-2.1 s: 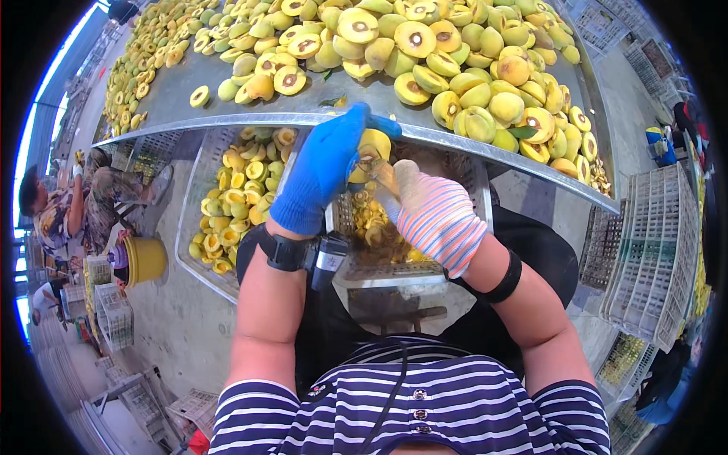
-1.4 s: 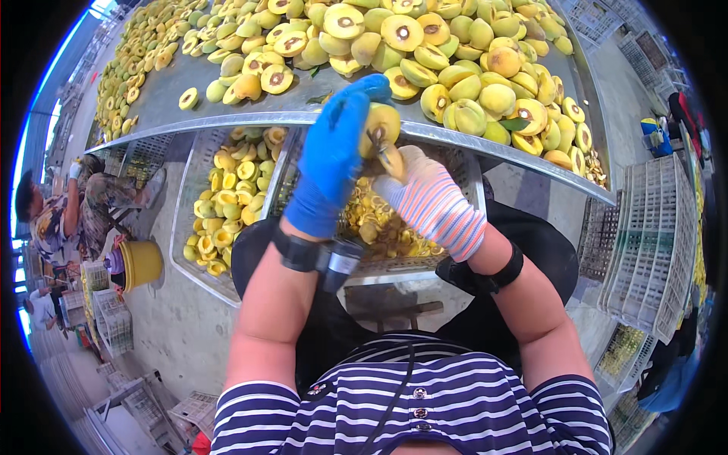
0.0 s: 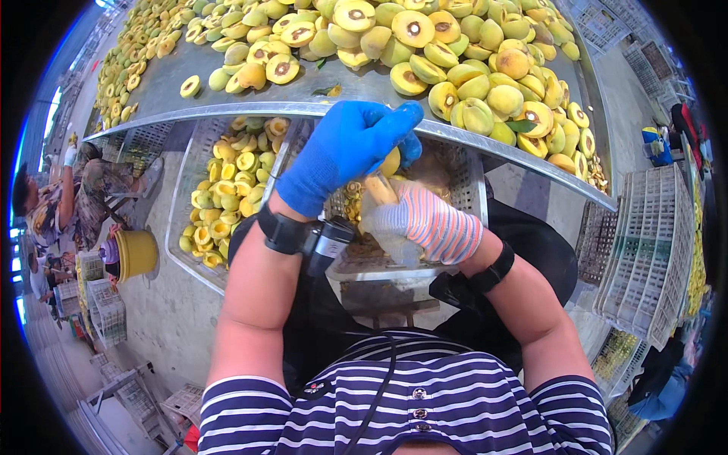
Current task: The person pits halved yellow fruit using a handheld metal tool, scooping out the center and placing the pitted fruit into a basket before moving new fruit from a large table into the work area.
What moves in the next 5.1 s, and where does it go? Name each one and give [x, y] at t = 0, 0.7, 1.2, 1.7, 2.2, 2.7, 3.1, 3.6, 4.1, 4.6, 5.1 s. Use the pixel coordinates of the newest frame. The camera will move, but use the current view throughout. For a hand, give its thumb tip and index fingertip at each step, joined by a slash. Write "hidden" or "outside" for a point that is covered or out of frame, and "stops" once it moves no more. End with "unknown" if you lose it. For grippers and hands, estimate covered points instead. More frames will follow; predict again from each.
wooden-handled metal pitting tool: [377, 185] [410, 174] [420, 151] [395, 112] [386, 140] [385, 146] [374, 161] [382, 186] [411, 214] [433, 193] [462, 154]
yellow peach half: [282, 69] [282, 69] [305, 62] [357, 138] [349, 111] [367, 119] [361, 122] [387, 154] [440, 191] [324, 149] hidden
left hand: [405, 99]/[405, 137] [226, 113]/[223, 113] [315, 80]/[306, 61] [365, 143]/[350, 84] [320, 89]/[360, 73] [377, 108]/[381, 82] [342, 79]/[377, 92] [394, 96]/[411, 142] [461, 124]/[455, 177] [276, 104]/[300, 97] [428, 75]/[395, 52]
right hand: [366, 220]/[365, 214] [411, 211]/[423, 189] [406, 185]/[417, 171] [377, 134]/[379, 117] [369, 167]/[390, 147] [379, 165]/[394, 153] [355, 189]/[355, 176] [369, 230]/[364, 226] [405, 250]/[403, 248] [436, 222]/[441, 207] [446, 180]/[452, 166]

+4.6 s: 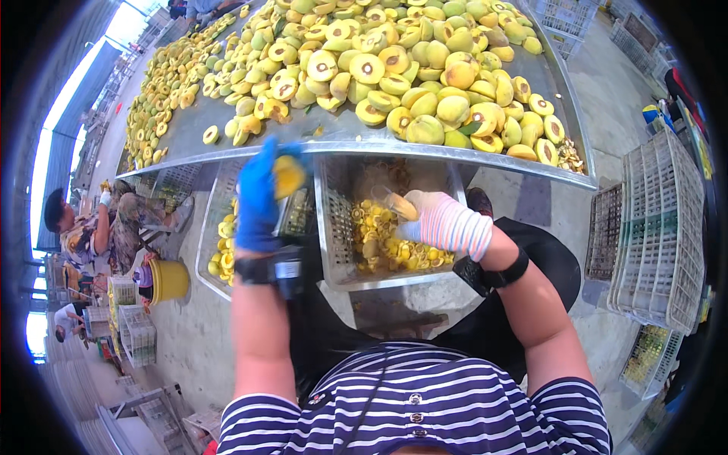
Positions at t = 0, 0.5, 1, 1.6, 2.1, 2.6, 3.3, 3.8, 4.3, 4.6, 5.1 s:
wooden-handled metal pitting tool: [397, 205] [410, 166] [399, 123] [345, 173] [344, 183] [357, 178] [356, 198] [378, 180] [358, 165] [349, 166] [341, 183]
yellow peach half: [383, 100] [374, 96] [359, 132] [310, 150] [311, 156] [325, 150] [308, 162] hidden hidden hidden hidden
yellow peach half: [370, 113] [370, 113] [370, 113] [370, 113] [370, 113] [370, 113] [370, 113] [363, 126] [307, 147] [300, 154] [299, 163]
left hand: [263, 150]/[283, 143] [387, 107]/[362, 93] [363, 149]/[368, 113] [291, 130]/[324, 120] [293, 127]/[330, 131] [312, 127]/[334, 121] [274, 129]/[311, 127] [368, 130]/[355, 115] [335, 147]/[328, 117] [306, 135]/[324, 117] [297, 130]/[328, 129]
right hand: [401, 229]/[409, 217] [394, 189]/[407, 179] [371, 146]/[374, 152] [340, 192]/[354, 182] [336, 210]/[341, 199] [352, 196]/[362, 187] [357, 238]/[359, 232] [387, 203]/[396, 189] [347, 190]/[364, 175] [346, 188]/[360, 171] [333, 209]/[344, 200]

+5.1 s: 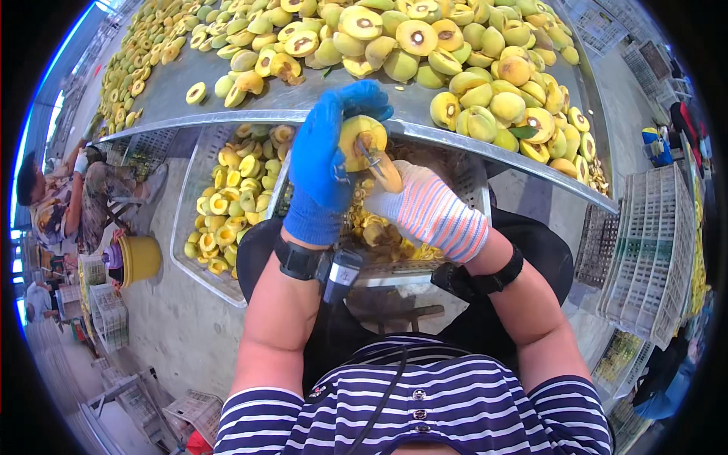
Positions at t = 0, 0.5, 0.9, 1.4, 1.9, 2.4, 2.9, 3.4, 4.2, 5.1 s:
wooden-handled metal pitting tool: [381, 167] [403, 186] [442, 209] [480, 149] [388, 163] [373, 175] [410, 196] [426, 226] [445, 178] [382, 165]
yellow peach half: [362, 142] [408, 155] hidden hidden hidden hidden hidden hidden hidden hidden
yellow peach half: [445, 109] [445, 109] [445, 109] [428, 102] [365, 142] [359, 144] [421, 167] [323, 146] hidden hidden
yellow peach half: [480, 124] [480, 124] [480, 124] [480, 124] [480, 124] [480, 124] [480, 124] [480, 124] [377, 72] [368, 135]
left hand: [345, 92]/[381, 99] [382, 89]/[433, 124] [261, 117]/[268, 127] [432, 94]/[428, 86] [327, 93]/[377, 100] [338, 95]/[373, 107] [431, 111]/[444, 154] [296, 90]/[328, 102] [381, 69]/[383, 54] [372, 118]/[372, 107]
right hand: [370, 200]/[379, 188] [398, 229]/[393, 230] [451, 231]/[461, 214] [466, 172]/[470, 162] [384, 190]/[397, 175] [363, 213]/[366, 208] [404, 242]/[397, 238] [433, 263]/[428, 247] [450, 204]/[460, 188] [383, 188]/[389, 181]

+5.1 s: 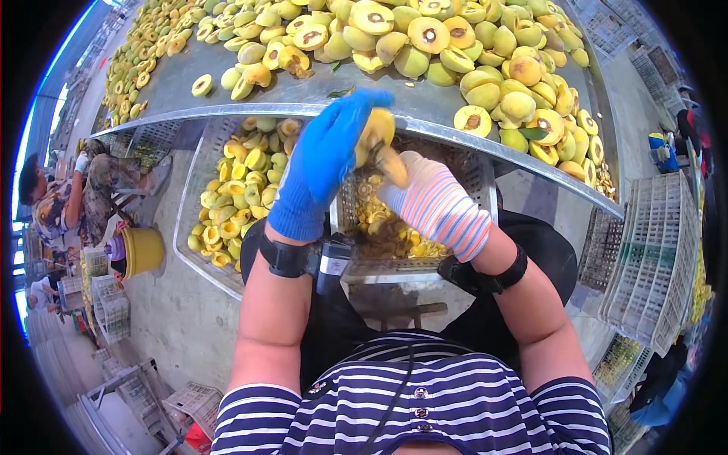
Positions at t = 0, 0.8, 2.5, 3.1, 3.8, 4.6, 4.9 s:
wooden-handled metal pitting tool: [389, 163] [409, 176] [461, 156] [401, 147] [396, 165] [407, 184] [405, 188]
yellow peach half: [377, 132] [419, 140] hidden hidden hidden hidden hidden
yellow peach half: [472, 122] [472, 122] [441, 123] [378, 127] [386, 133] [410, 152] [416, 156]
left hand: [381, 115]/[381, 104] [424, 89]/[433, 120] [427, 122]/[432, 97] [366, 109]/[382, 82] [394, 104]/[408, 100] [396, 90]/[436, 125] [398, 96]/[441, 137]
right hand: [390, 186]/[396, 178] [387, 209]/[394, 215] [442, 188]/[449, 172] [384, 177]/[403, 163] [384, 188]/[394, 180] [392, 229]/[391, 221] [398, 234]/[390, 231]

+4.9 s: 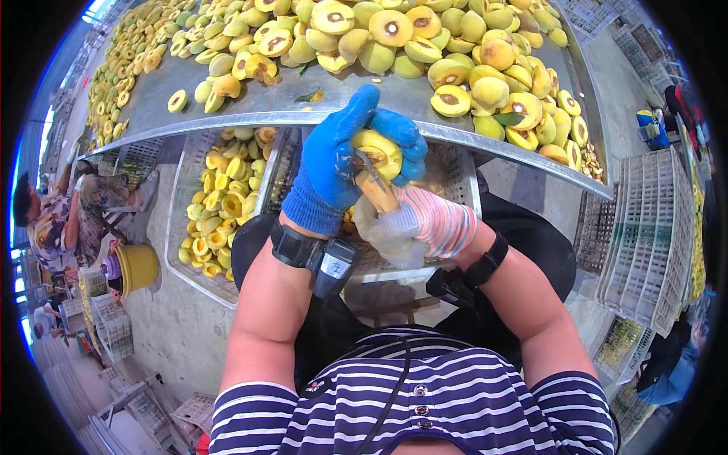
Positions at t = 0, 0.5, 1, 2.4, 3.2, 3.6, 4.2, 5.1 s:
wooden-handled metal pitting tool: [373, 187] [387, 222] [454, 165] [359, 183] [408, 213] [405, 190] [397, 149] [372, 163]
yellow peach half: [450, 101] [450, 101] [415, 84] [342, 155] [259, 170] hidden hidden hidden
yellow peach half: [489, 93] [489, 93] [489, 93] [489, 93] [489, 93] [487, 91] [376, 124] [346, 152]
left hand: [357, 95]/[404, 133] [288, 93]/[285, 88] [427, 103]/[402, 59] [317, 101]/[363, 120] [226, 131]/[254, 118] [497, 105]/[487, 68] [344, 84]/[387, 86] [351, 136]/[357, 105]
right hand: [369, 235]/[363, 231] [404, 247]/[417, 228] [457, 189]/[466, 177] [346, 224]/[355, 216] [424, 235]/[433, 221] [441, 241]/[439, 233] [383, 183]/[400, 165] [387, 183]/[399, 167]

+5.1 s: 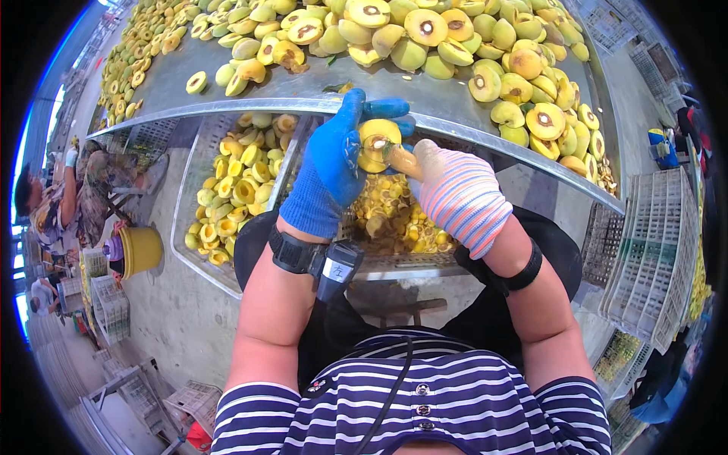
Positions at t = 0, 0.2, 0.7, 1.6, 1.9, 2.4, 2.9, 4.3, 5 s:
wooden-handled metal pitting tool: [399, 158] [404, 162] [406, 157] [417, 205] [437, 183] [532, 133] [407, 136] [420, 220] [456, 136]
yellow peach half: [378, 144] [382, 152] [392, 125] [384, 140] hidden hidden hidden hidden hidden
yellow peach half: [485, 84] [485, 84] [485, 84] [485, 84] [485, 84] [464, 105] [394, 115] [325, 132] hidden
yellow peach half: hidden hidden hidden hidden hidden hidden [450, 65] [450, 65] [402, 80]
left hand: [386, 128]/[391, 99] [367, 94]/[406, 120] [387, 79]/[402, 94] [360, 84]/[414, 104] [284, 102]/[268, 87] [467, 97]/[446, 89] [361, 75]/[395, 62] [276, 93]/[318, 76] [385, 73]/[380, 61]
right hand: [413, 180]/[426, 164] [430, 174]/[433, 169] [387, 193]/[397, 196] [419, 246]/[416, 235] [439, 215]/[450, 192] [508, 147]/[508, 145] [384, 171]/[396, 152] [426, 248]/[435, 231] [433, 167]/[441, 158]

